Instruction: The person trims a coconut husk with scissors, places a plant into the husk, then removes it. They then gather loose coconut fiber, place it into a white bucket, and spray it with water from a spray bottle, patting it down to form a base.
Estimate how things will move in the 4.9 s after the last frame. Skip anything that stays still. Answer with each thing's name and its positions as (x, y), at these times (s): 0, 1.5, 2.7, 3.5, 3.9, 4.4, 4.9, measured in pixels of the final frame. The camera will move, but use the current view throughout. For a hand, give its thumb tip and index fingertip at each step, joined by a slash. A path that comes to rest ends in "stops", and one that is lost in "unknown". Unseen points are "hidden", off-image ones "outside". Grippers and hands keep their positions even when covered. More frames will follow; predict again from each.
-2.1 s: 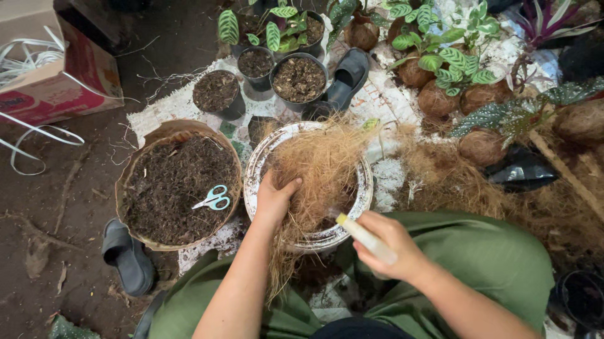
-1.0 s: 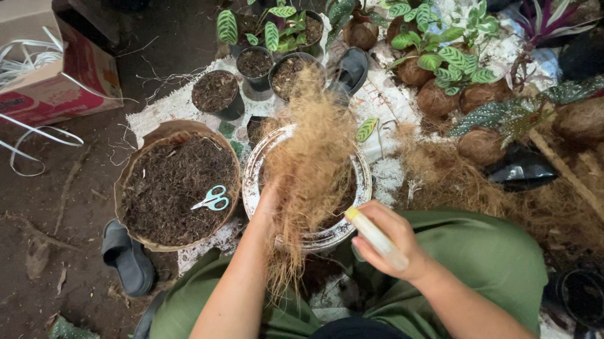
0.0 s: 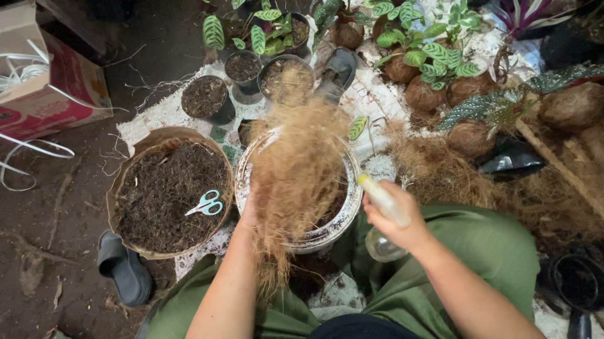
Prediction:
clear spray bottle with yellow nozzle: (385, 222) (382, 217) (381, 236) (388, 232) (391, 233) (363, 248) (362, 251)
large tangle of coconut fiber: (296, 169) (311, 173) (322, 177) (321, 174) (316, 174) (318, 170) (313, 175)
left hand: (264, 174)/(284, 175) (294, 183)/(281, 163) (294, 208)/(301, 182) (308, 226)/(310, 180) (286, 214)/(294, 182) (312, 227)/(298, 172) (296, 217)/(295, 178)
right hand: (367, 210)/(368, 200) (368, 208)/(369, 195) (360, 225)/(360, 214) (370, 220)/(370, 212) (373, 219)/(375, 208) (347, 244)/(344, 227) (343, 249)/(341, 234)

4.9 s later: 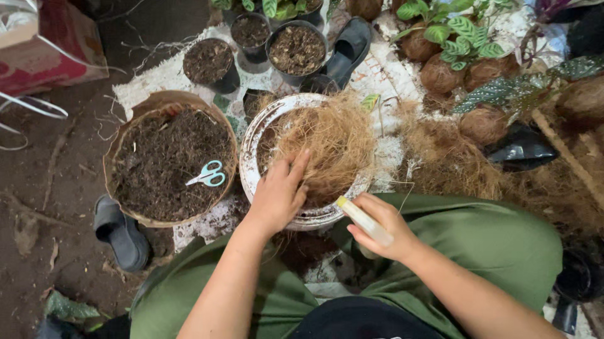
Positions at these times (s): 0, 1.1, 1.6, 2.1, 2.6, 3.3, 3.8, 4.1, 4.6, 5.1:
clear spray bottle with yellow nozzle: (368, 230) (386, 225) (442, 118) (364, 97) (348, 102) (357, 96) stops
smaller clump of coconut fiber: hidden hidden hidden hidden hidden (483, 195) (483, 207) (487, 197) (517, 178) (389, 105)
left hand: (303, 192)/(305, 151) (319, 200)/(320, 148) (319, 176)/(293, 137) (307, 148)/(274, 102) (301, 143)/(280, 107) (299, 166)/(284, 147) (248, 184)/(241, 165) (261, 177)/(251, 164) (307, 182)/(304, 165) (291, 176)/(286, 153)
right hand: (351, 228)/(350, 212) (373, 219)/(374, 208) (433, 112)/(454, 79) (359, 93)/(379, 69) (350, 105)/(359, 74) (487, 205)/(493, 193) (460, 230)/(496, 217) (496, 222)/(500, 215) (577, 210)/(574, 190) (494, 121)/(475, 72)

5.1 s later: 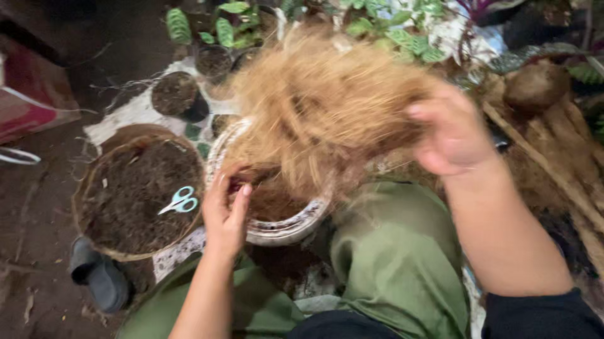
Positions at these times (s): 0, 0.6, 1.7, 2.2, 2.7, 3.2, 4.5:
clear spray bottle with yellow nozzle: (323, 112) (323, 112) (323, 112) (323, 112) (323, 112) (333, 101) (359, 211)
large tangle of coconut fiber: (274, 188) (274, 188) (274, 188) (274, 188) (274, 188) (274, 188) (280, 153)
smaller clump of coconut fiber: (323, 108) (266, 151) (273, 137) hidden hidden hidden hidden
left hand: (246, 186)/(242, 165) (245, 164)/(241, 155) (260, 165)/(219, 124) (297, 176)/(271, 138) (296, 188)/(273, 149) (297, 190)/(277, 153) (232, 150)/(226, 138)
right hand: (412, 111)/(391, 70) (291, 157)/(272, 132) (319, 118)/(305, 107) (295, 177)/(280, 144) (328, 122)/(333, 99) (326, 91)/(333, 84) (347, 202)/(341, 181)

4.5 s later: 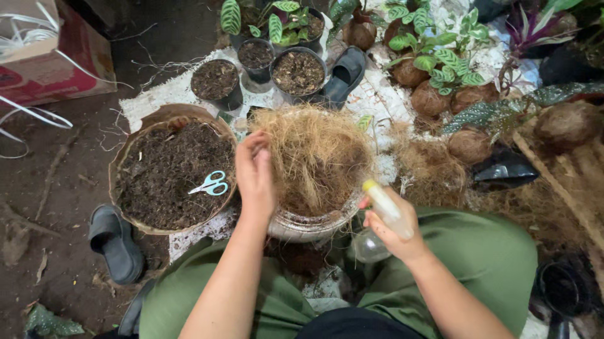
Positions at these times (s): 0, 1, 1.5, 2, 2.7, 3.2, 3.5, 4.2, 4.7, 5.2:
clear spray bottle with yellow nozzle: (379, 226) (343, 209) (350, 202) (355, 225) (360, 208) (378, 213) (386, 225) (363, 208) (360, 217) (381, 249)
left hand: (266, 150)/(260, 136) (312, 177)/(292, 132) (305, 173)/(292, 138) (286, 156)/(285, 139) (303, 182)/(306, 160) (300, 183)/(301, 166) (298, 182)/(297, 164) (300, 186)/(301, 156) (302, 187)/(300, 151) (312, 209)/(286, 150)
right hand: (370, 215)/(366, 194) (343, 212)/(342, 196) (346, 214)/(345, 204) (350, 238)/(348, 227) (353, 215)/(351, 199) (366, 207)/(366, 195) (372, 219)/(372, 204) (352, 211)/(351, 200) (350, 222)/(346, 208) (365, 246)/(364, 236)

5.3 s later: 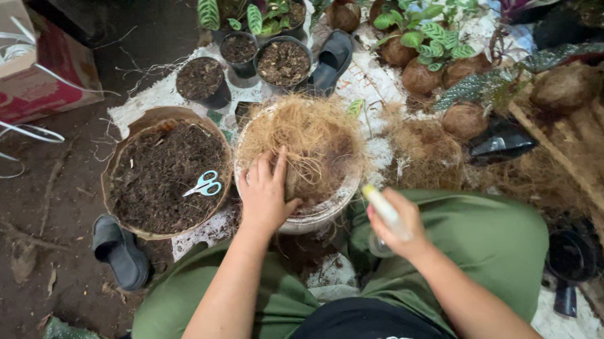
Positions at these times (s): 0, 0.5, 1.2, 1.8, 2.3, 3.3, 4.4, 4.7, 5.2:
clear spray bottle with yellow nozzle: (385, 225) (393, 186) (352, 207) (370, 236) (357, 223) (392, 218) (389, 96) (348, 78) (340, 95)
large tangle of coconut fiber: (302, 149) (311, 148) (309, 145) (305, 145) (307, 147) (307, 147) (317, 153) (316, 145) (311, 138)
left hand: (301, 205)/(282, 146) (289, 204)/(287, 154) (296, 201)/(283, 160) (270, 174)/(263, 160) (237, 156)/(232, 153) (258, 164)/(254, 148) (282, 171)/(271, 152) (279, 172)/(268, 146) (281, 169)/(273, 147)
right hand: (369, 217)/(370, 208) (377, 171)/(375, 156) (335, 207)/(334, 193) (358, 238)/(355, 224) (343, 219)/(340, 206) (375, 214)/(377, 207) (379, 102)/(396, 72) (340, 88)/(353, 59) (339, 105)/(352, 77)

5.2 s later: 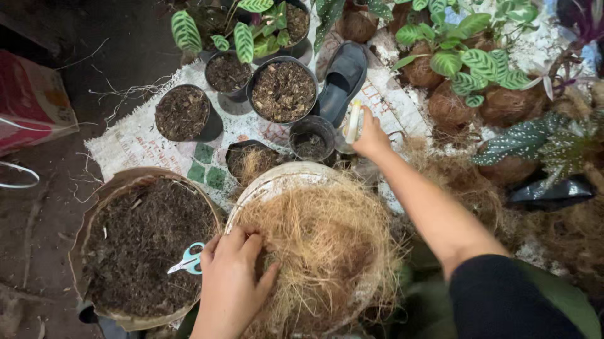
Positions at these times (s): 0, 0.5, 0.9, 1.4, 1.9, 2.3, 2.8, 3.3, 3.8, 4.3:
clear spray bottle with yellow nozzle: (350, 132) (345, 150) stops
large tangle of coconut fiber: (311, 250) (300, 250) (294, 255) (289, 252) (285, 268) (295, 269) (285, 265) (291, 275) (296, 269) (294, 265)
left hand: (275, 269)/(265, 241) (284, 272)/(249, 228) (291, 276)/(267, 242) (269, 248)/(240, 215) (257, 270)/(242, 237) (276, 265)/(247, 230) (249, 278)/(221, 242) (275, 274)/(261, 236) (278, 261)/(271, 224) (240, 262)/(234, 223)
right hand: (349, 140)/(365, 107) (342, 249)/(342, 194) (338, 240)/(316, 215) (337, 222)/(317, 194) (346, 240)/(330, 197) (329, 253)/(320, 219) (361, 234)/(354, 188) (323, 246)/(315, 221) (315, 242)/(310, 200) (357, 201)/(350, 181)

